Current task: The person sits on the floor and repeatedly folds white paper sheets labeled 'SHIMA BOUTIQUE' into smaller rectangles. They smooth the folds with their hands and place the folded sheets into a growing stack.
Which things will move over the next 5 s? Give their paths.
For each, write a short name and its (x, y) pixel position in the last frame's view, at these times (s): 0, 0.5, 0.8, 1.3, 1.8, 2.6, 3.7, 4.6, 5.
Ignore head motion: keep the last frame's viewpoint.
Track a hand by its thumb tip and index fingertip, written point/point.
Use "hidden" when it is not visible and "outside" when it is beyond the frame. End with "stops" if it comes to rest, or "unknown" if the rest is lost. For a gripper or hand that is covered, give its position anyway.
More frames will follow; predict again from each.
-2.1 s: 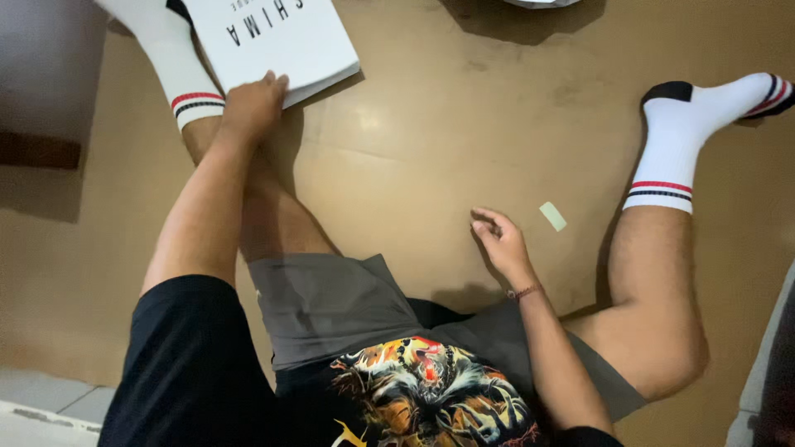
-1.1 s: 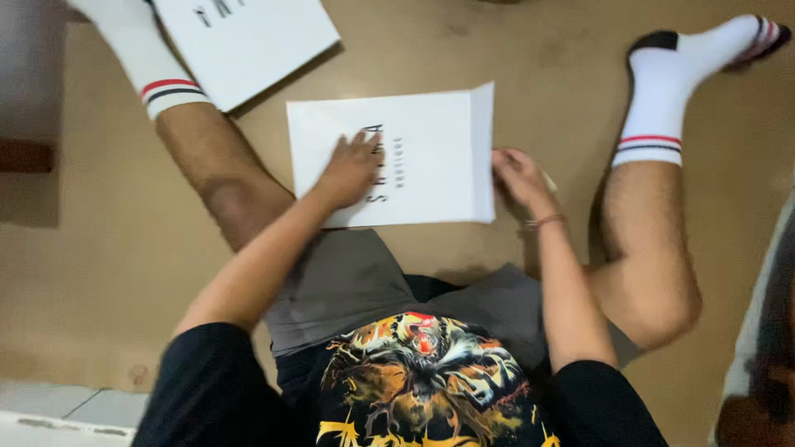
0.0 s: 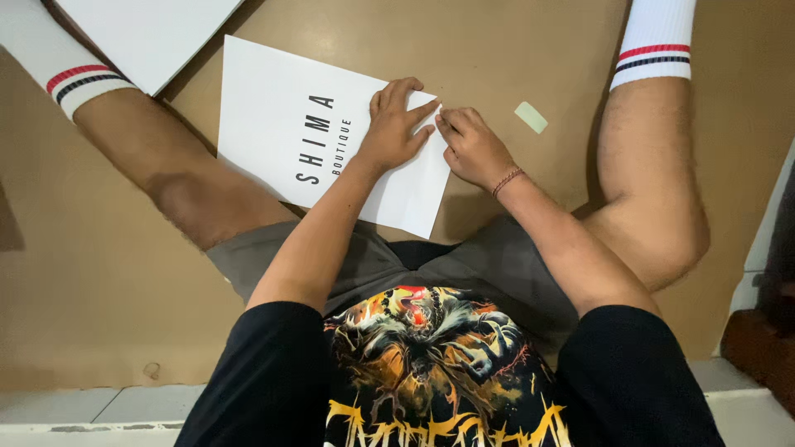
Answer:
white SHIMA BOUTIQUE paper bag: (333, 137) (333, 137) (331, 135) (332, 134) (338, 78) (353, 144) (366, 66) (350, 69) (351, 68)
small pale green creasing tool: (532, 118) (478, 117) hidden hidden hidden (488, 136) stops
left hand: (423, 123)/(439, 104) (431, 128)/(425, 84) (434, 128)/(417, 78) (439, 126)/(434, 109) (453, 247)/(428, 147) (359, 256)/(328, 216) (418, 158)/(400, 118) (407, 129)/(404, 99) (409, 129)/(405, 98)
right hand: (452, 138)/(435, 118) (481, 114)/(469, 111) (444, 109)/(433, 112) (435, 131)/(453, 120) (439, 219)/(459, 153) (418, 235)/(422, 213) (434, 130)/(446, 136) (426, 130)/(428, 132) (432, 133)/(430, 131)

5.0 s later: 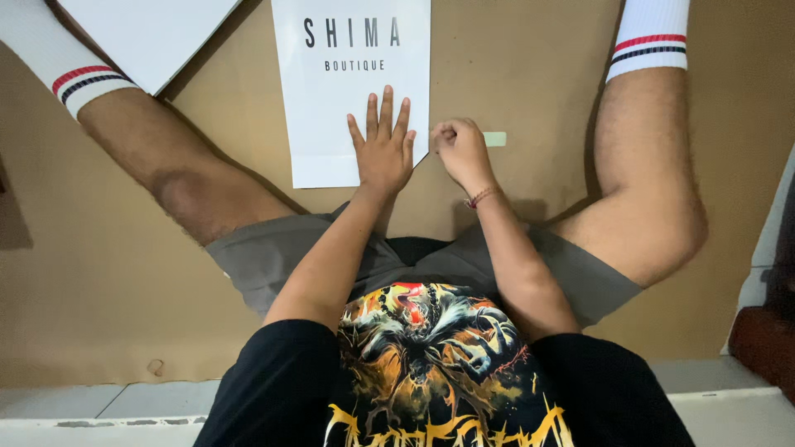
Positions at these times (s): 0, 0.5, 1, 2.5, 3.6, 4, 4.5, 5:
white SHIMA BOUTIQUE paper bag: (355, 72) (358, 71) (370, 65) (373, 53) (376, 47) (374, 48) (385, 50) (418, 61)
small pale green creasing tool: (494, 139) (471, 147) (445, 104) (461, 160) (456, 146) (513, 115) (518, 111) (527, 104)
left hand: (413, 132)/(409, 101) (435, 143)/(409, 97) (443, 143)/(418, 88) (451, 147)/(431, 74) (450, 122)/(417, 60) (451, 124)/(417, 61) (449, 146)/(441, 119) (421, 167)/(436, 115)
right hand: (436, 135)/(434, 134) (467, 130)/(468, 125) (448, 107)/(448, 106) (470, 149)/(467, 143) (453, 152)/(455, 148) (515, 120)/(514, 122) (483, 126)/(490, 125) (482, 166)/(499, 127)

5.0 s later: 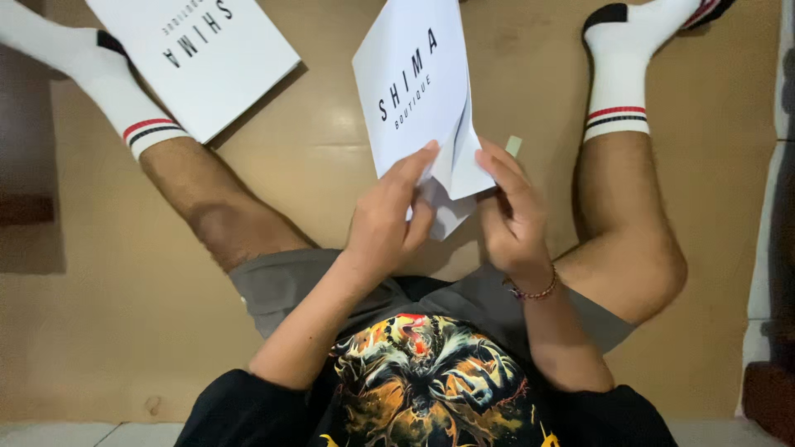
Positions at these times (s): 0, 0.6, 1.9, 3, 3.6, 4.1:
white SHIMA BOUTIQUE paper bag: (420, 109) (389, 116) (379, 123) (378, 123) (380, 128) (393, 124)
small pale green creasing tool: (513, 148) (513, 148) (513, 148) (480, 187) (459, 201) (445, 210)
left hand: (422, 192)/(433, 149) (372, 205)/(364, 187) (419, 176)/(416, 152) (436, 191)/(420, 152) (421, 178)/(416, 148) (345, 187)/(342, 169)
right hand: (470, 189)/(480, 155) (446, 196)/(431, 177) (437, 194)/(436, 179) (491, 194)/(487, 185) (427, 197)/(424, 199) (453, 204)/(445, 193)

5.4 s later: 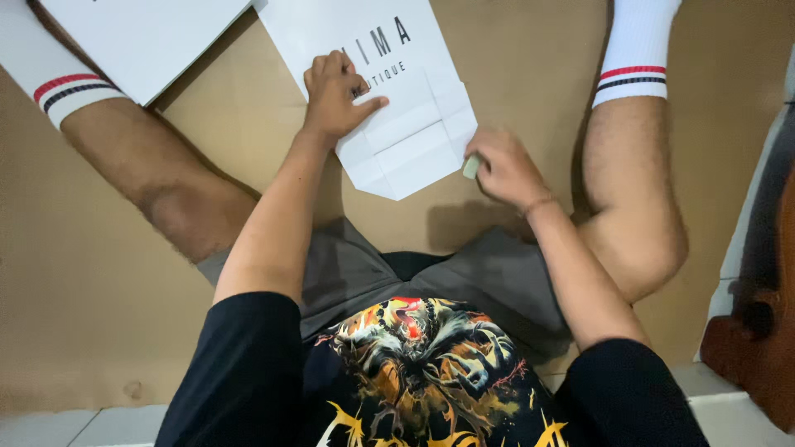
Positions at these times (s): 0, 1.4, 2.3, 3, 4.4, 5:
white SHIMA BOUTIQUE paper bag: (379, 72) (381, 93) (382, 86) (382, 59) outside hidden
white SHIMA BOUTIQUE paper bag: (143, 35) (143, 35) (143, 35) (143, 35) outside (349, 103)
small pale green creasing tool: (472, 165) (499, 125) stops
left hand: (385, 104)/(364, 99) (406, 172)/(377, 122) (348, 186)/(342, 155) (366, 154)/(339, 123) (174, 65)/(152, 28) (271, 144)/(292, 123)
right hand: (483, 154)/(467, 147) (495, 132)/(493, 125) (426, 208)/(437, 159) (369, 155)/(374, 121) (433, 148)/(434, 126) (511, 59)/(477, 66)

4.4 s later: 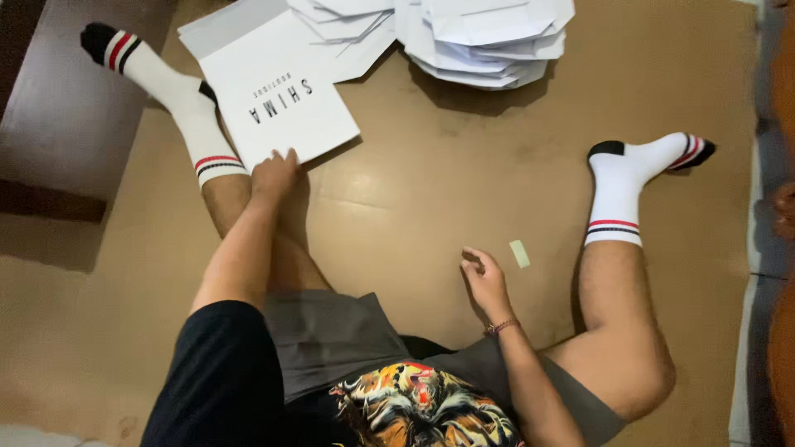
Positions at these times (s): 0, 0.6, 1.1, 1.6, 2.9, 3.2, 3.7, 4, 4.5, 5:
white SHIMA BOUTIQUE paper bag: (270, 81) (405, 215) (377, 253) (377, 249) (380, 245) (421, 219) (481, 200) (480, 226) (476, 241) (465, 213)
left hand: (290, 170)/(286, 147) (337, 234)/(357, 222) (446, 254)/(453, 236) (444, 249)/(458, 238) (457, 253)/(450, 245) (476, 247)/(472, 212) (445, 263)/(464, 233) (413, 262)/(435, 253) (450, 288)/(460, 271) (457, 270)/(458, 227)
right hand: (463, 258)/(466, 243) (528, 206)/(503, 208) (462, 241)/(470, 238) (466, 270)/(453, 253) (459, 270)/(469, 258) (506, 236)/(497, 240) (479, 277)/(500, 242) (512, 274)/(499, 256) (483, 291)/(474, 271) (483, 255)/(483, 252)

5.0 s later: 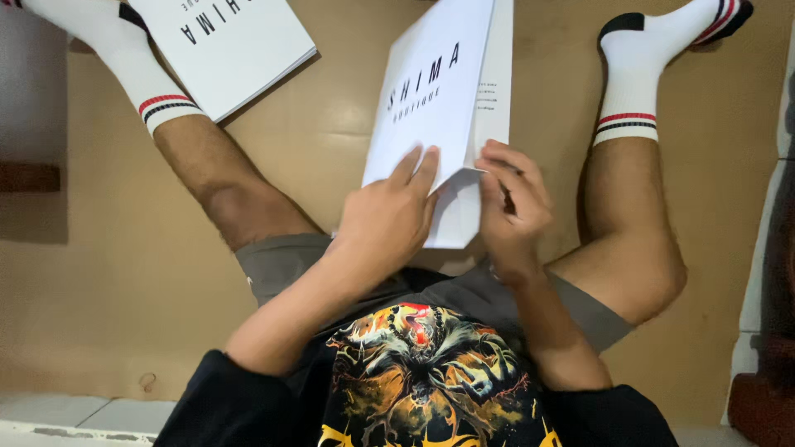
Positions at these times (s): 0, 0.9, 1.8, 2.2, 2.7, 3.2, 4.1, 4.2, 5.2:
white SHIMA BOUTIQUE paper bag: (441, 118) (386, 114) (387, 118) (388, 111) (403, 110) (403, 110) (403, 108) (403, 109) (414, 83)
small pale green creasing tool: (502, 155) (502, 155) (462, 193) (453, 202) (459, 207) (459, 207) (457, 197) (455, 200) hidden
left hand: (442, 193)/(439, 141) (426, 172)/(426, 147) (421, 176)/(428, 148) (339, 198)/(357, 179) (453, 188)/(458, 162) (464, 196)/(447, 135) (458, 173)/(439, 123) (458, 173)/(440, 123) (487, 201)/(471, 141)
right hand: (471, 171)/(470, 168) (437, 191)/(439, 183) (421, 222)/(420, 225) (450, 207)/(448, 201) (482, 180)/(494, 149) (464, 180)/(475, 175) (457, 202)/(456, 199) (454, 200)/(456, 197) (507, 173)/(515, 147)

